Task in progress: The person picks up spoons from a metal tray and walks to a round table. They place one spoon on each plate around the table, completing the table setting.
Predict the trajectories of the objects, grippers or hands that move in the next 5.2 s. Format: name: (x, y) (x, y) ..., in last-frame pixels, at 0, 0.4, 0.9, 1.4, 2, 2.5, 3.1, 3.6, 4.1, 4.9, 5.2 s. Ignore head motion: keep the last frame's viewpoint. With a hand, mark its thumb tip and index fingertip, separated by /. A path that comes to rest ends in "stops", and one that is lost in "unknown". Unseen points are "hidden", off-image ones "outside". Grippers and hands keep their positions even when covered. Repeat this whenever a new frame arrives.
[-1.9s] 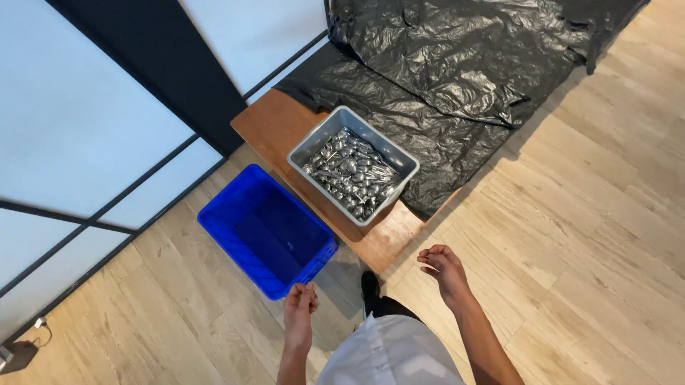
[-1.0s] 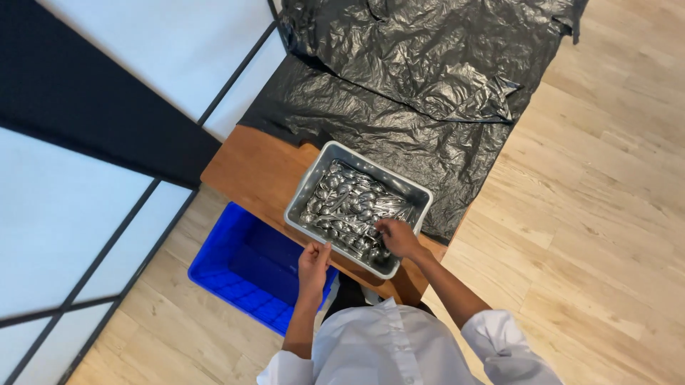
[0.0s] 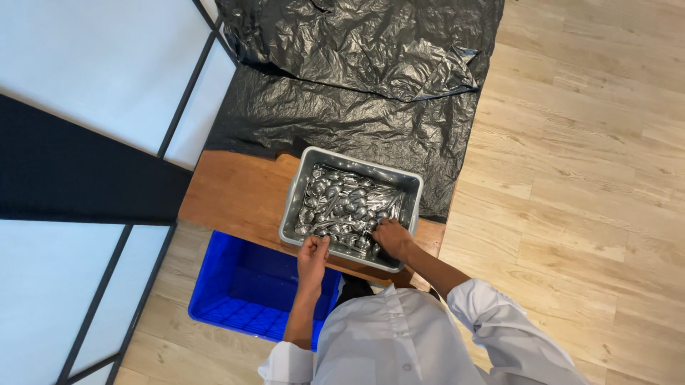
bunch of metal spoons: hidden (381, 219) (364, 229) (365, 226) (339, 235) (337, 238) (335, 238) (354, 235) (353, 238) (343, 234) (343, 231)
left hand: (326, 237)/(322, 251) (332, 239)/(328, 253) (344, 236)/(340, 247) (360, 238)/(367, 242) (336, 243)/(345, 251) (336, 247)/(347, 254) (336, 245)/(346, 252) (351, 238)/(363, 241) (351, 244)/(361, 247) (342, 238)/(353, 242) (341, 238)/(353, 238)
right hand: (386, 240)/(380, 240) (387, 244)/(381, 244) (370, 236)/(369, 232) (366, 231)/(369, 224) (390, 221)/(387, 212) (394, 220)/(389, 215) (389, 218)/(384, 214) (364, 240)/(365, 239) (376, 222)/(377, 221) (391, 224)/(388, 221) (376, 216)/(374, 214)

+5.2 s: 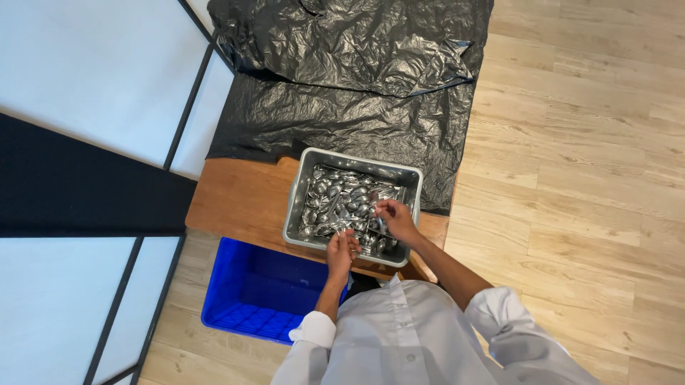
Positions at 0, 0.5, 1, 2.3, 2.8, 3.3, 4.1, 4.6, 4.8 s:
bunch of metal spoons: (344, 226) (348, 226) (353, 228) (355, 231) (353, 227) (352, 225) (361, 221) stops
left hand: (342, 232)/(354, 232) (347, 230)/(360, 228) (351, 231)/(362, 232) (355, 233)/(361, 239) (354, 232)/(360, 237) (352, 230)/(358, 233) (360, 226)/(368, 225) stops
right hand: (375, 208)/(373, 206) (366, 222)/(363, 221) (363, 228)/(365, 226) (398, 218)/(393, 209) (400, 212)/(398, 210) (399, 212)/(390, 204) (387, 201)/(381, 201) (373, 225)/(375, 222) (370, 232)/(371, 227)

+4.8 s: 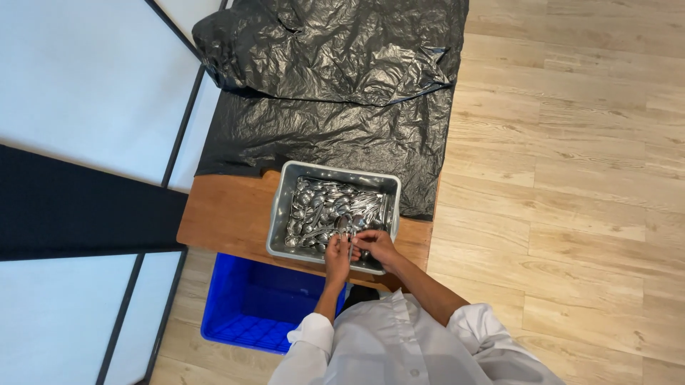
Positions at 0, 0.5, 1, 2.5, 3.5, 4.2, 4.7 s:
bunch of metal spoons: (344, 230) (343, 231) (327, 232) stops
left hand: (343, 236)/(350, 238) (345, 240)/(351, 241) (327, 239)/(333, 241) (331, 236)/(338, 234) (329, 230)/(335, 234) (331, 232)/(336, 237) (323, 234)/(334, 241)
right hand: (351, 241)/(353, 236) (349, 244)/(350, 239) (362, 225)/(359, 221) (384, 230)/(372, 219) (360, 220)/(361, 218) (342, 236)/(344, 233) (332, 238)/(332, 234)

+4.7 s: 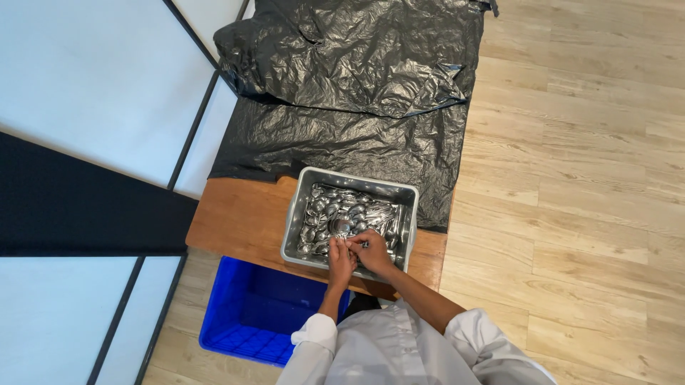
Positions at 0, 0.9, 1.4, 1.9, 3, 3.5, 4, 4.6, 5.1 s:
bunch of metal spoons: (341, 232) (330, 240) (329, 235) (330, 234) (337, 236) (340, 233) (343, 233) stops
left hand: (337, 239)/(348, 246) (328, 245)/(338, 254) (330, 240)/(336, 251) (331, 239)/(335, 249) (349, 237)/(345, 244) (345, 239)/(346, 239) (352, 243)/(352, 236) stops
right hand: (346, 244)/(346, 239) (375, 233)/(373, 221) (374, 228)/(375, 230) (372, 241)/(373, 241) (346, 256)/(350, 251) stops

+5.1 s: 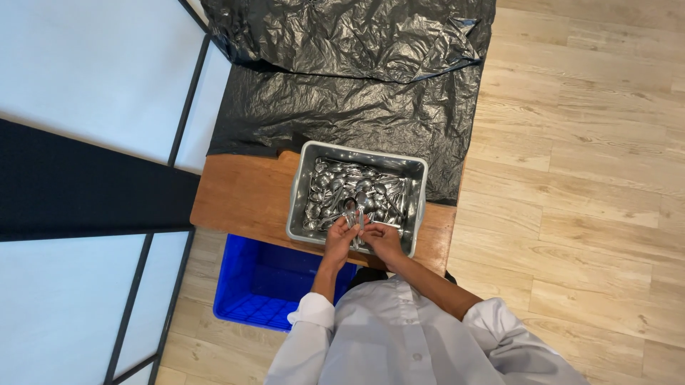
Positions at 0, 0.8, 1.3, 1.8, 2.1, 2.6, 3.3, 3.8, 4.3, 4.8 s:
bunch of metal spoons: (352, 214) (351, 213) (342, 213) (340, 211) (340, 212) (342, 212) (345, 209) (339, 213) stops
left hand: (362, 224)/(360, 211) (362, 225)/(357, 213) (351, 219)/(348, 215) (351, 217)/(346, 215) (350, 218)/(347, 215) (352, 217)/(353, 212) (346, 214)/(352, 210) (348, 215)/(349, 213) (339, 214)/(342, 215) (338, 214)/(346, 212)
right hand: (356, 231)/(360, 227) (358, 235)/(360, 227) (385, 205)/(385, 201) (390, 214)/(390, 204) (391, 217)/(386, 209) (371, 214)/(373, 208) (353, 220)/(356, 214) (349, 226)/(345, 221) (387, 195)/(386, 193) (397, 203)/(392, 196)

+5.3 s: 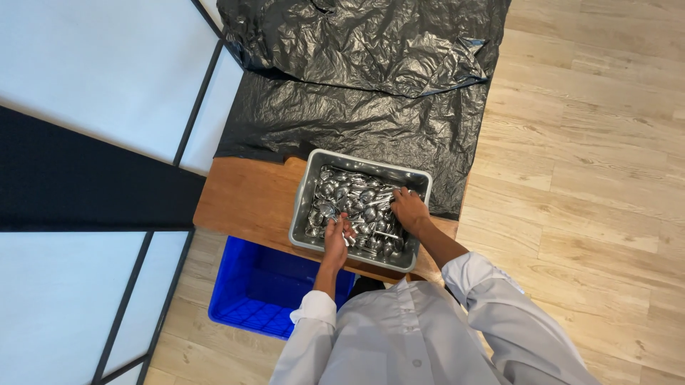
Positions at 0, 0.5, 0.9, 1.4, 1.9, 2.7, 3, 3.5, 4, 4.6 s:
bunch of metal spoons: (337, 219) (339, 216) (342, 215) (340, 217) (342, 218) (337, 212) (412, 201) (648, 263) outside outside
left hand: (339, 217)/(346, 216) (346, 216)/(349, 223) (351, 214)/(343, 217) (344, 216)/(351, 222) (338, 213)/(349, 218) (336, 211)/(347, 219) (415, 201)/(417, 213) (657, 277)/(658, 287) outside outside
right hand: (401, 211)/(398, 211) (372, 215)/(373, 212) (349, 229)/(345, 225) (347, 238)/(351, 229) (361, 235)/(361, 236) (389, 236)/(383, 236) (446, 226)/(438, 221) (619, 287)/(605, 279) outside outside

